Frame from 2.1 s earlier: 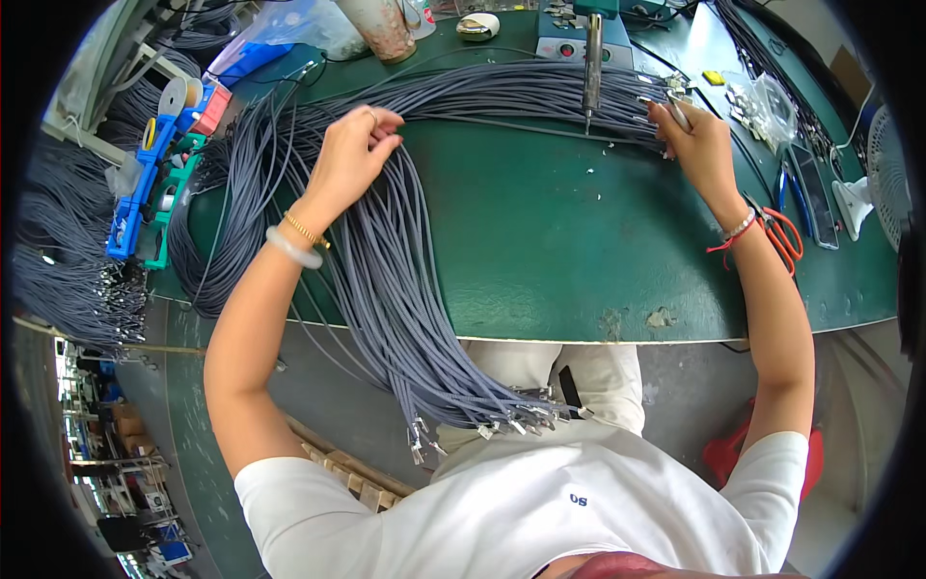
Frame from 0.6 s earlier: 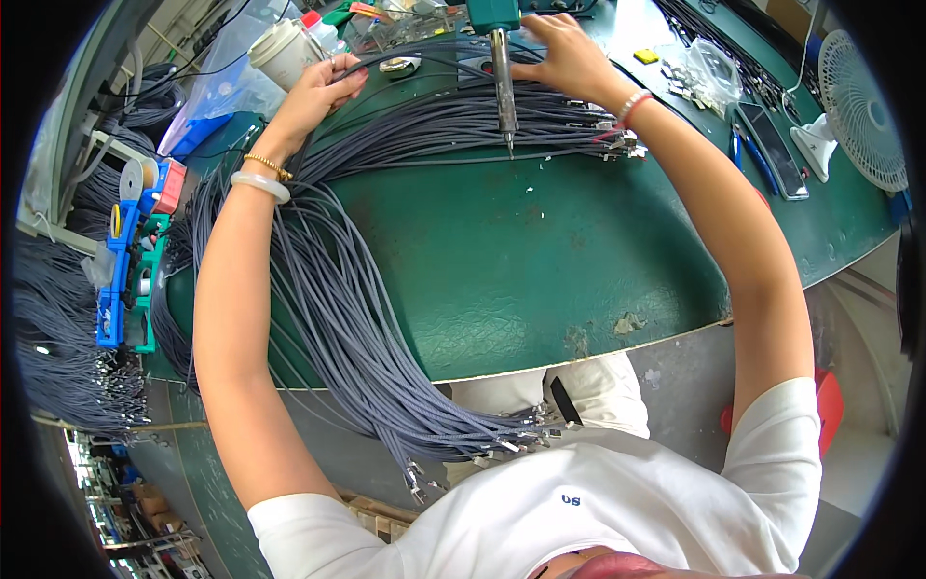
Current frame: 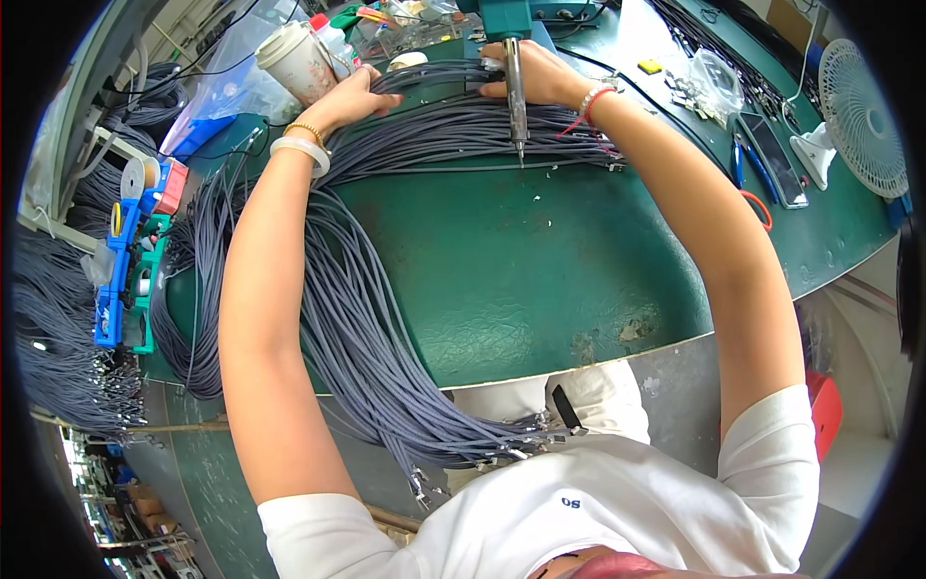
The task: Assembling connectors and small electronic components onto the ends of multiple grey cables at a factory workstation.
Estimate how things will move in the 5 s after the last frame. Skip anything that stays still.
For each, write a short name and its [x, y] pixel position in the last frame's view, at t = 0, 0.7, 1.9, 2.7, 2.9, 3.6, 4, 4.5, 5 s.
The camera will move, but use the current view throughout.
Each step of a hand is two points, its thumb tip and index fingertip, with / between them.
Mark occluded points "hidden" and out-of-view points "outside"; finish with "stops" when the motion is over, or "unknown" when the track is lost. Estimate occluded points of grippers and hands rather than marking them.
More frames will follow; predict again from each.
bunch of grey cables with USB plugs: [434, 72] [423, 66] [504, 196] [516, 271] [528, 275] [538, 370] [550, 362] [641, 338] [655, 315]
blade with white wrapped handle: hidden hidden hidden [596, 299] [607, 237] [602, 416] [705, 379] [726, 300] [727, 281]
left hand: [398, 98]/[387, 85] [394, 90]/[385, 107] [447, 216]/[450, 199] [478, 267]/[486, 252] [481, 271]/[488, 255] [498, 371]/[506, 352] [544, 392]/[535, 403] [630, 366]/[618, 377] [641, 340]/[641, 351]
right hand: [483, 90]/[481, 57] [536, 54]/[539, 41] [613, 169]/[604, 164] [589, 312]/[594, 278] [605, 239]/[602, 219] [596, 398]/[575, 371] [696, 365]/[663, 300] [703, 264]/[674, 257] [711, 276]/[652, 248]

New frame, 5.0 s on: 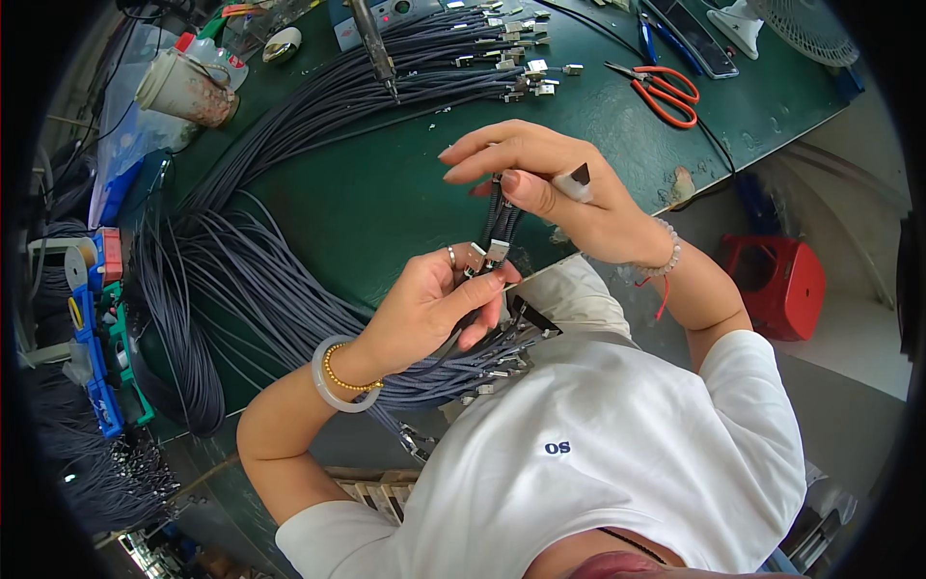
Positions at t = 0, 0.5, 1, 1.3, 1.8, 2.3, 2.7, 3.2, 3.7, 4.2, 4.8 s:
bunch of grey cables with USB plugs: [495, 246] [462, 232] [405, 343] [373, 364] [326, 227] [356, 145] [366, 136] [338, 135] [328, 142] stops
blade with white wrapped handle: [573, 182] [585, 179] [450, 315] [405, 358] [418, 44] [406, 65] [416, 58] [401, 53] [390, 53] stops
single grey cable with USB plug: hidden hidden hidden hidden [318, 146] [368, 99] [380, 91] [356, 79] [341, 77] stops
left hand: [501, 275]/[512, 284] [465, 272]/[480, 275] [426, 371]/[431, 370] [400, 376]/[410, 367] [325, 159]/[334, 161] [362, 105]/[368, 106] [375, 96]/[378, 98] [350, 85]/[339, 87] [337, 84]/[320, 85] stops
right hand: [523, 188]/[460, 169] [520, 196]/[518, 182] [386, 327]/[365, 292] [361, 359]/[329, 321] [384, 55]/[377, 63] [376, 84]/[380, 90] [388, 74]/[391, 83] [371, 67]/[379, 81] [361, 67]/[369, 78] stops

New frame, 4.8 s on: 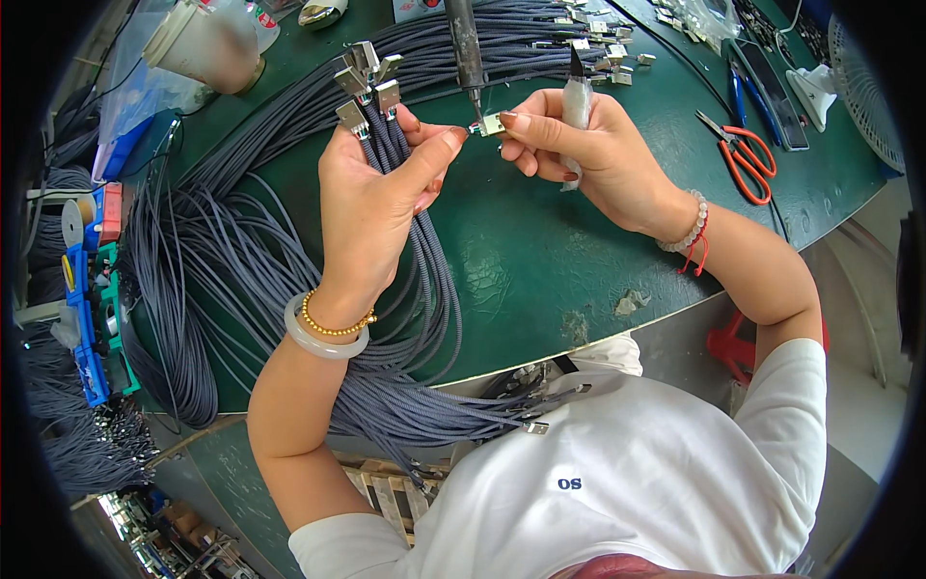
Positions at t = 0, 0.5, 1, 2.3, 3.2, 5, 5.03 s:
bunch of grey cables with USB plugs: [430, 249] [431, 258] [448, 264] [473, 241] [440, 259] [437, 272] [438, 272]
blade with white wrapped handle: [576, 109] [574, 117] [571, 117] [583, 107] [529, 195] [565, 138] [564, 138]
single grey cable with USB plug: [475, 129] [476, 134] [466, 162] [533, 250] [592, 318] stops
single grey cable with USB plug: hidden hidden hidden [514, 138] [482, 163] [487, 172] [486, 173]
left hand: [454, 135]/[417, 127] [457, 142]/[422, 130] [442, 146]/[449, 146] [498, 147]/[470, 140] [470, 169]/[440, 163] [467, 183]/[425, 177] [468, 182]/[424, 177]
right hand: [515, 116]/[511, 140] [513, 126]/[509, 142] [517, 133]/[515, 141] [534, 127]/[531, 133] [517, 170]/[497, 153] [511, 164]/[500, 161] [511, 166]/[499, 161]

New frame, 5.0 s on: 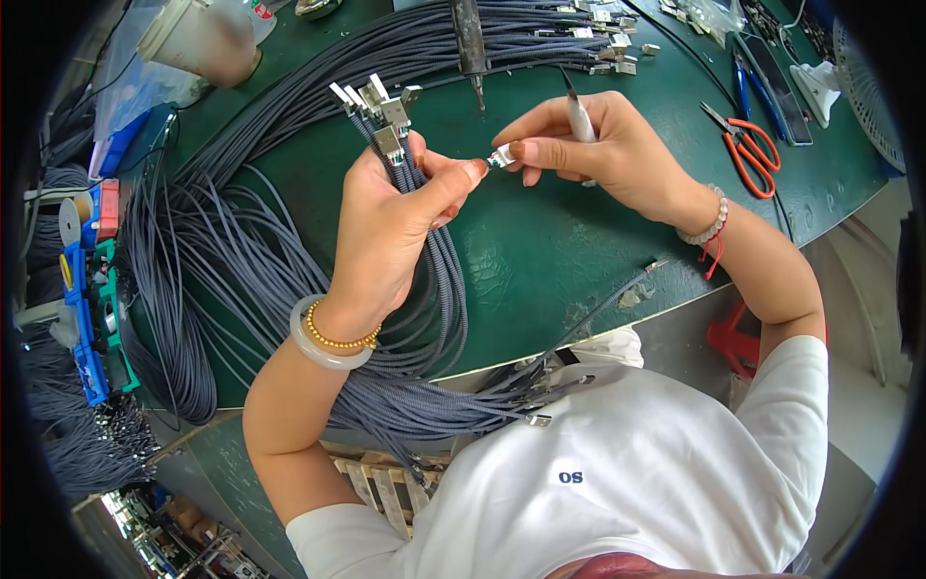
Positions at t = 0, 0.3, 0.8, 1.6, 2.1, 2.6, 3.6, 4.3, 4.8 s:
bunch of grey cables with USB plugs: [443, 268] [438, 273] [416, 264] [405, 250] [411, 251] [419, 255] [435, 264] [438, 268] [479, 248]
blade with white wrapped handle: [580, 123] [588, 119] [578, 92] [571, 84] [571, 91] [582, 106] [599, 101] [595, 109] [627, 85]
single grey cable with USB plug: [496, 159] [490, 151] [470, 125] [460, 111] [463, 117] [475, 130] [492, 123] [492, 131] [530, 108]
left hand: [477, 168]/[428, 162] [470, 155]/[434, 172] [448, 130]/[402, 146] [437, 118]/[382, 139] [442, 126]/[398, 145] unknown
right hand: [523, 151]/[509, 147] [522, 150]/[512, 142] [506, 117]/[500, 111] [500, 104]/[491, 99] [502, 111]/[493, 103] [512, 124]/[502, 116] [532, 118]/[516, 107] [529, 128]/[517, 117] [566, 95]/[547, 90]

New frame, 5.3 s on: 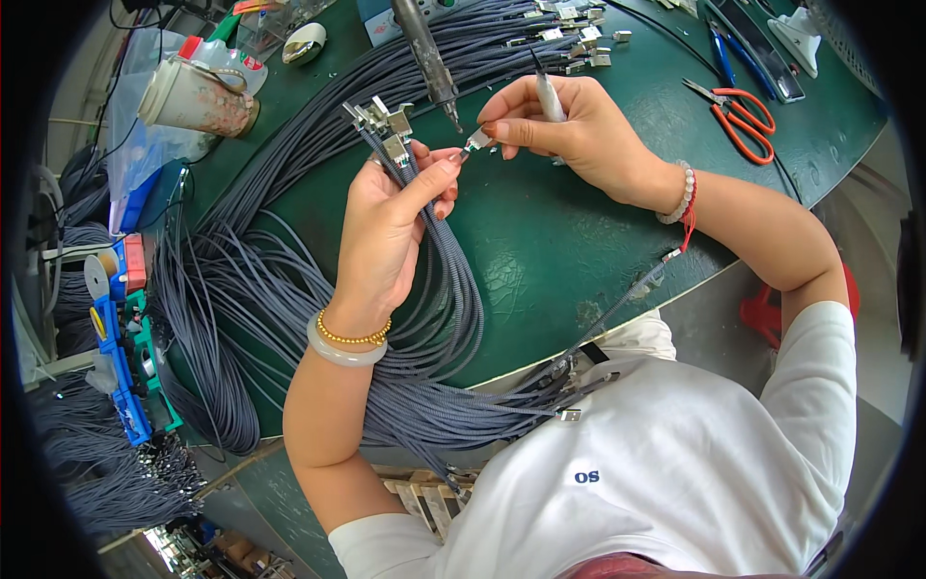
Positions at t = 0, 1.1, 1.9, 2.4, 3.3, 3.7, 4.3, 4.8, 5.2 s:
bunch of grey cables with USB plugs: [454, 268] [427, 270] [424, 276] [432, 276] [434, 259] [450, 255] [448, 247] stops
blade with white wrapped handle: [550, 101] [537, 91] [533, 94] [534, 99] [507, 116] [505, 112] [511, 121] stops
single grey cable with USB plug: [473, 143] [462, 141] [457, 137] [460, 140] [470, 157] [502, 175] [488, 180] stops
left hand: [450, 159]/[428, 154] [425, 155]/[388, 132] [419, 155]/[381, 139] [427, 161]/[385, 141] [423, 180]/[423, 170] [465, 189]/[451, 174] [458, 169]/[434, 158] stops
right hand: [497, 132]/[487, 122] [479, 126]/[473, 123] [474, 125]/[468, 120] [478, 132]/[472, 126] [467, 147]/[462, 138] [462, 138]/[462, 133] [473, 152]/[473, 160] [486, 148]/[483, 151] [480, 151]/[467, 153]

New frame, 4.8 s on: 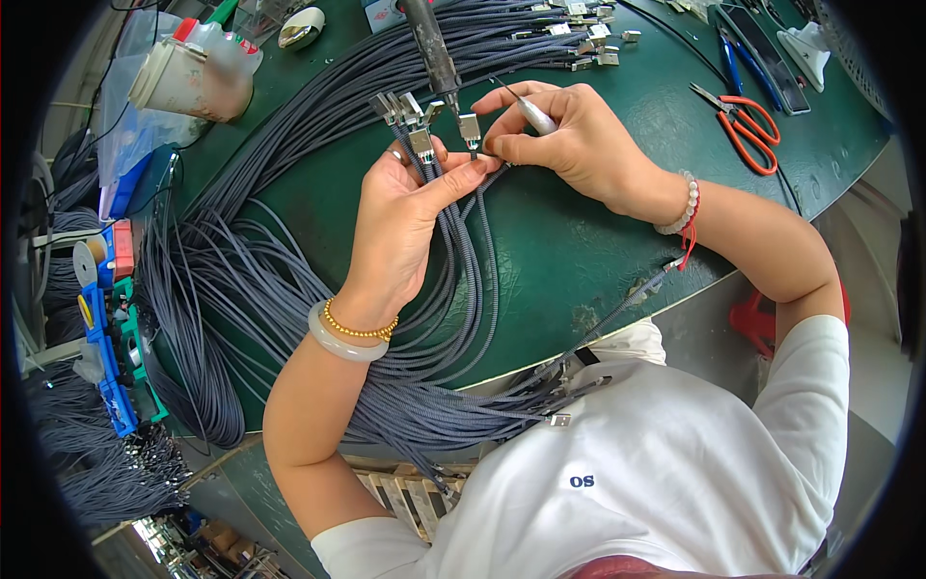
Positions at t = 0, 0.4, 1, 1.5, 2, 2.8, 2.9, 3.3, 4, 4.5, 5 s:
bunch of grey cables with USB plugs: [460, 253] [457, 255] [456, 261] [457, 267] [460, 263] [441, 231] [441, 234] [440, 234] [443, 234] [454, 241] [462, 242]
blade with white wrapped handle: [535, 116] [532, 120] [531, 130] [523, 129] [520, 128] [491, 148] [486, 143] [487, 151] [525, 141] [503, 140] [502, 129]
left hand: [476, 163]/[443, 153] [468, 164]/[442, 161] [474, 171]/[445, 153] [479, 178]/[442, 165] [472, 168]/[448, 167] [446, 159]/[450, 155] [448, 161]/[450, 157] [448, 164]/[447, 161] [452, 161]/[450, 157] [471, 175]/[458, 162] [481, 175]/[467, 164]
right hand: [497, 146]/[492, 149] [492, 149]/[476, 150] [497, 159]/[494, 160] [487, 161]/[485, 167] [488, 155]/[486, 153] [493, 157]/[482, 144] [494, 154]/[483, 140] [490, 160]/[480, 149] [483, 151]/[495, 155] [480, 153]/[478, 166] [480, 154]/[491, 167]

